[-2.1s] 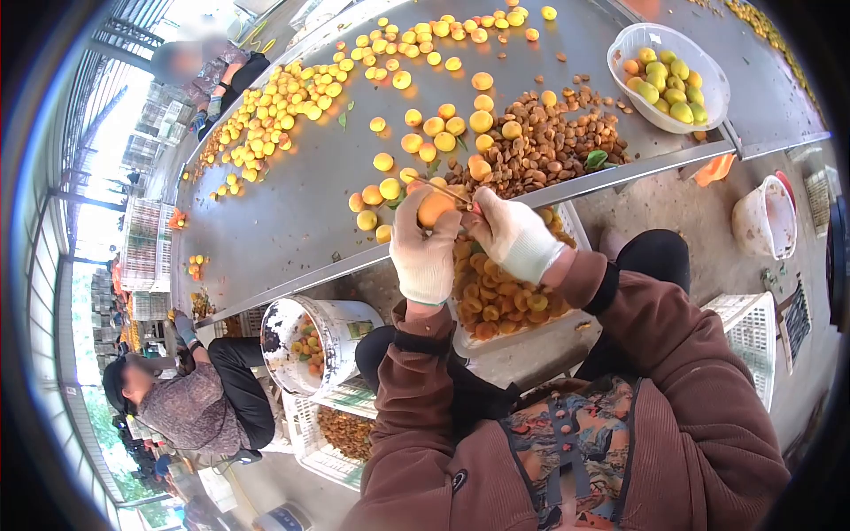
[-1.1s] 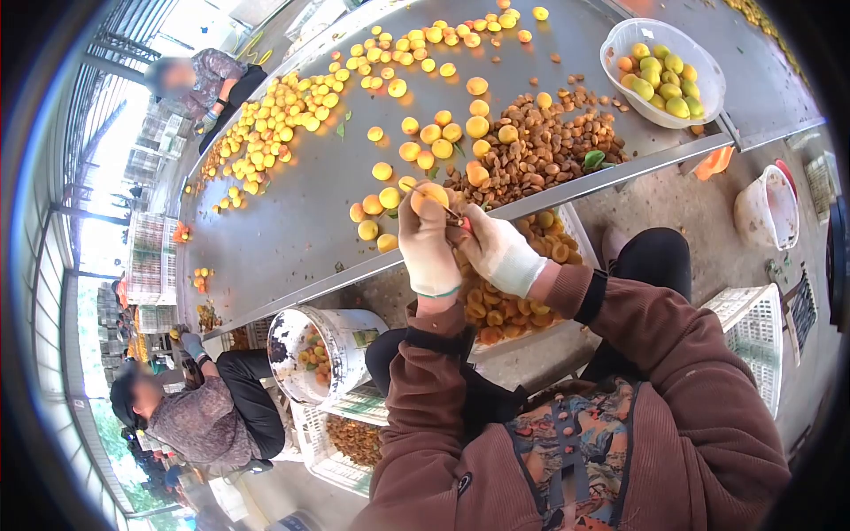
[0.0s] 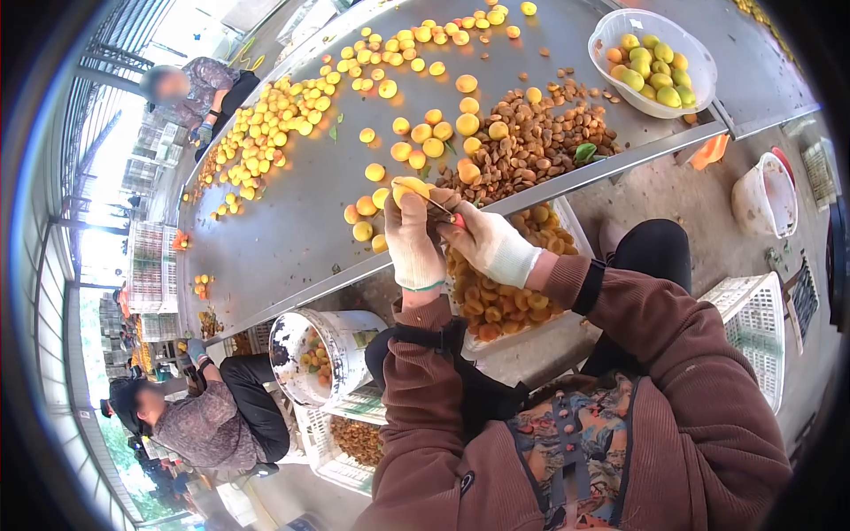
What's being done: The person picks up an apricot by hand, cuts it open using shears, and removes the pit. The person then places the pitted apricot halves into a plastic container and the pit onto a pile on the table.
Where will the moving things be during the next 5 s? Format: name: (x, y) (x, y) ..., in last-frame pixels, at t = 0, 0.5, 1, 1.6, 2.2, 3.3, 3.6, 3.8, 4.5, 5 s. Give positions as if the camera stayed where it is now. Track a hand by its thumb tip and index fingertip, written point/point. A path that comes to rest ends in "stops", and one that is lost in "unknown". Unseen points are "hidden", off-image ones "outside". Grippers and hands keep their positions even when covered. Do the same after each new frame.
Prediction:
red-handled curved cutting tool: (449, 215) (442, 222) (461, 173) (480, 169) (495, 152) (457, 223) (451, 192) (449, 228) (508, 158) (488, 191)
orange apricot: (410, 192) (417, 210) (448, 198) (474, 231) (474, 225) (460, 221) (456, 220) hidden hidden hidden
left hand: (397, 197)/(417, 180) (387, 204)/(427, 189) (461, 205)/(462, 199) (454, 219)/(475, 232) (450, 205)/(487, 214) (474, 211)/(490, 208) (443, 198)/(463, 196) (438, 199)/(459, 199) (395, 186)/(389, 175) (405, 157)/(399, 139)
right hand: (443, 229)/(442, 201) (446, 237)/(456, 222) (458, 188)/(464, 193) (475, 180)/(468, 191) (474, 163)/(481, 174) (444, 220)/(451, 218) (453, 193)/(459, 196) (458, 233)/(460, 216) (496, 174)/(500, 176) (486, 209)/(493, 212)

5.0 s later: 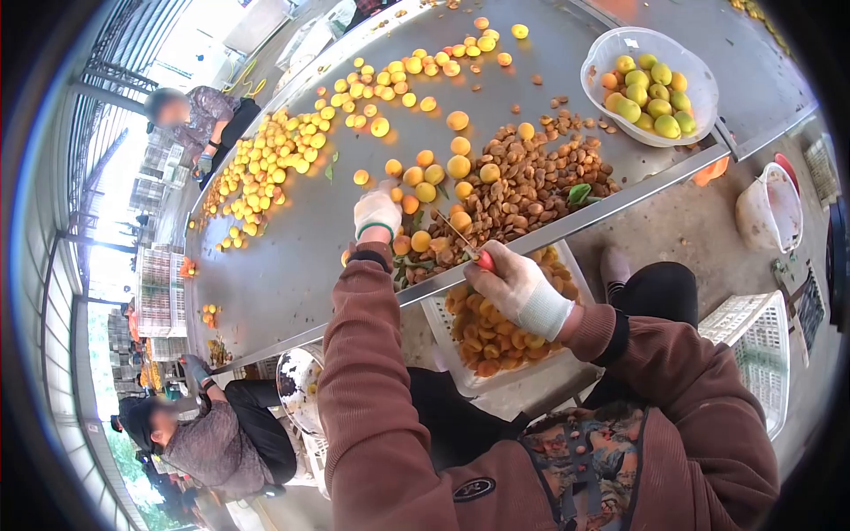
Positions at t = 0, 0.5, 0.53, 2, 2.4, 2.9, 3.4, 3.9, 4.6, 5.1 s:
red-handled curved cutting tool: (473, 252) (469, 250) (469, 251) (455, 248) (448, 277) (459, 280) (458, 286) (463, 284) (464, 290) (462, 245)
orange apricot: (394, 194) (428, 240) (431, 244) (399, 263) (417, 266) (424, 270) (427, 279) (435, 277) (423, 280) (440, 283)
left hand: (397, 203)/(392, 183) (409, 249)/(437, 231) (413, 254)/(439, 233) (387, 271)/(409, 247) (382, 277)/(421, 249) (406, 281)/(428, 257) (423, 281)/(440, 273) (397, 267)/(453, 269) (441, 284)/(439, 274) (422, 269)/(458, 290)
right hand: (470, 272)/(478, 272) (471, 265)/(469, 274) (470, 266)/(466, 274) (446, 270)/(458, 264) (441, 294)/(437, 281) (455, 299)/(468, 294) (456, 303)/(458, 288) (462, 300)/(474, 289) (461, 309)/(475, 298) (459, 274)/(470, 267)

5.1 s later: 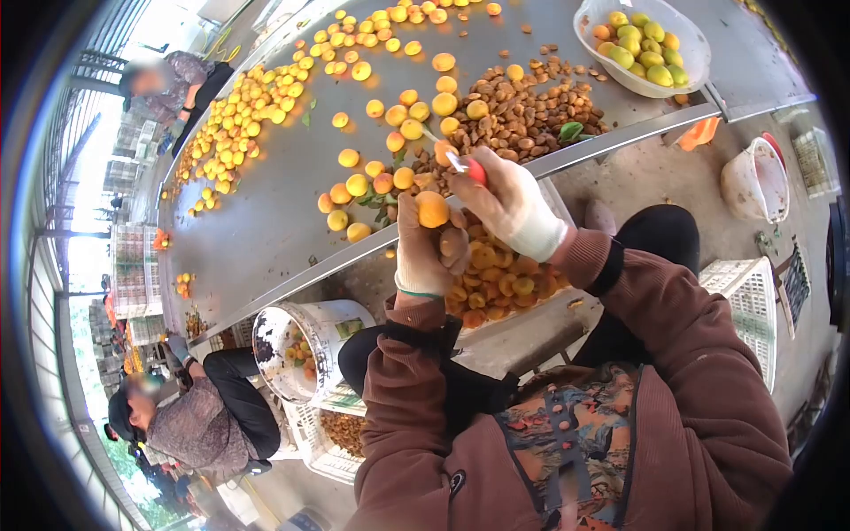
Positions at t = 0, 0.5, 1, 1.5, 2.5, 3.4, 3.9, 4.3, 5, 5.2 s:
red-handled curved cutting tool: (457, 161) (450, 151) (424, 239) (442, 184) (477, 159) (459, 130) (441, 230) (501, 81) (467, 157) (458, 172)
orange apricot: (430, 208) (439, 215) (448, 221) (456, 227) (481, 232) (454, 214) (442, 208) (493, 211) hidden hidden
yellow apricot: (359, 232) (359, 232) (359, 232) (359, 232) (359, 232) (359, 232) (359, 232) (359, 232) (387, 188) (412, 185)
left hand: (411, 193)/(450, 215) (454, 186)/(450, 181) (449, 211)/(471, 206) (423, 192)/(463, 190) (456, 193)/(490, 209) (428, 185)/(461, 203) (419, 190)/(447, 189) (486, 211)/(484, 207) (384, 192)/(381, 171) (385, 196)/(406, 162)
right hand: (454, 191)/(465, 187) (444, 172)/(457, 176) (439, 225)/(444, 214) (434, 203)/(447, 204) (442, 178)/(443, 173) (439, 157)/(444, 158) (455, 235)/(453, 213) (485, 101)/(492, 103) (464, 171)/(463, 181) (455, 186)/(450, 193)

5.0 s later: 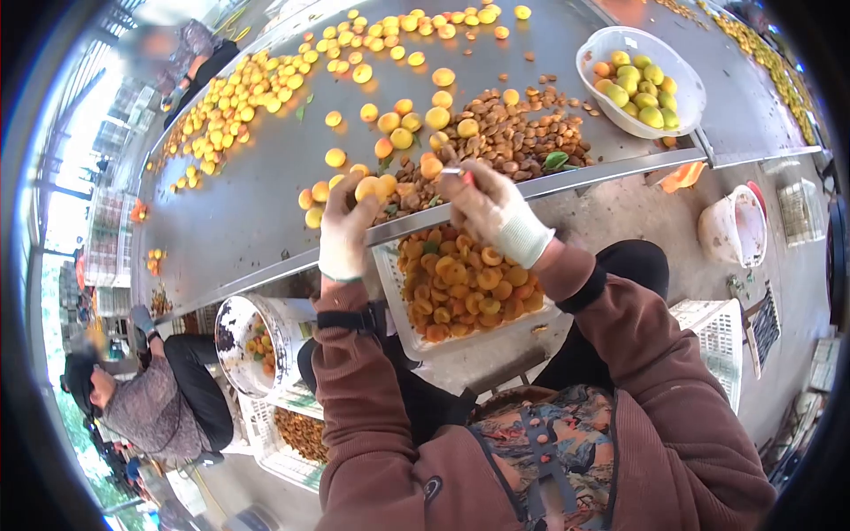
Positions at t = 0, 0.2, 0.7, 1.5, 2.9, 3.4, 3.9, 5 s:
red-handled curved cutting tool: (453, 171) (442, 184) (426, 207) (426, 217) (433, 223) (440, 224) (441, 229) (420, 216)
yellow apricot: (371, 191) (396, 191) (384, 197) (388, 210) (391, 208) (394, 205) (396, 218) (398, 204)
left hand: (367, 195)/(366, 174) (369, 198)/(394, 168) (346, 196)/(391, 179) (373, 210)/(396, 188) (415, 218)/(405, 210) (410, 218)/(412, 206) (422, 231)/(393, 204) (363, 197)/(412, 188)
right hand: (448, 184)/(446, 194) (438, 197)/(432, 204) (422, 221)/(424, 220) (419, 241)/(432, 229) (428, 245)/(440, 232) (431, 242)/(443, 234) (431, 249)/(445, 236) (414, 232)/(426, 210)

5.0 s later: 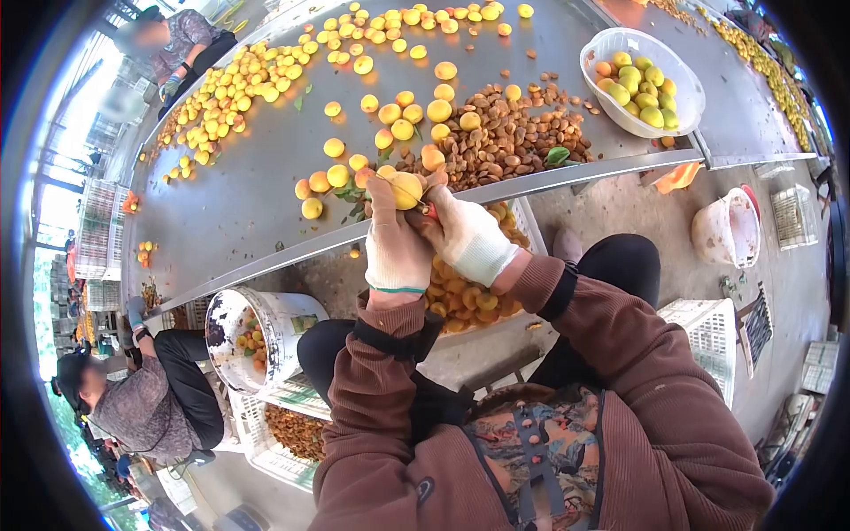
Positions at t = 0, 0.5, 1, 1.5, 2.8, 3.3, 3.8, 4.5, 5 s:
red-handled curved cutting tool: (424, 206) (435, 168) (443, 160) (457, 171) (509, 133) (512, 118) (511, 129) (444, 215) (443, 192)
yellow apricot: (404, 191) (389, 193) (411, 207) (432, 221) (470, 226) (466, 235) (468, 246) (442, 252) (427, 231)
left hand: (368, 184)/(417, 176) (363, 181)/(401, 176) (452, 194)/(442, 177) (425, 206)/(434, 221) (434, 210)/(470, 206) (443, 190)/(472, 213) (462, 200)/(481, 215) (418, 192)/(448, 205) (393, 192)/(432, 199)
right hand: (417, 222)/(429, 200) (421, 184)/(442, 187) (441, 177)/(446, 180) (444, 187)/(446, 189) (478, 128)/(487, 158) (476, 114)/(495, 156) (479, 132)/(498, 167) (434, 229)/(445, 209) (428, 215)/(433, 194)

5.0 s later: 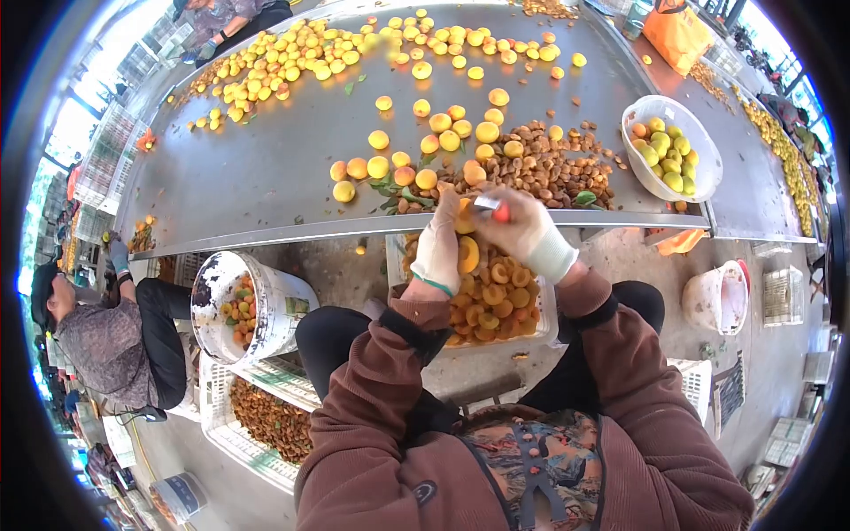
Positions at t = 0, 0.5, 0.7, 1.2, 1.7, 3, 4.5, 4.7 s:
red-handled curved cutting tool: (489, 204) (535, 179) (527, 189) (526, 256) (498, 333) (443, 283) (478, 180) (489, 181)
yellow apricot: (466, 236) (494, 241) (505, 256) hidden hidden hidden hidden hidden
orange apricot: (357, 169) (357, 169) (357, 169) (357, 169) (357, 169) (357, 169) (449, 182) (462, 185)
left hand: (446, 193)/(478, 209) (486, 232)/(495, 222) (503, 243)/(509, 236) (495, 275)/(494, 273) (464, 294)/(464, 291) (348, 178)/(339, 148) (433, 158)/(460, 179) (440, 159)/(475, 185)
right hand: (472, 222)/(478, 205) (513, 191)/(512, 191) (509, 194)/(511, 200) (513, 267)/(526, 267) (491, 347)/(502, 339) (431, 297)/(442, 301) (479, 188)/(461, 193) (490, 189)/(470, 197)

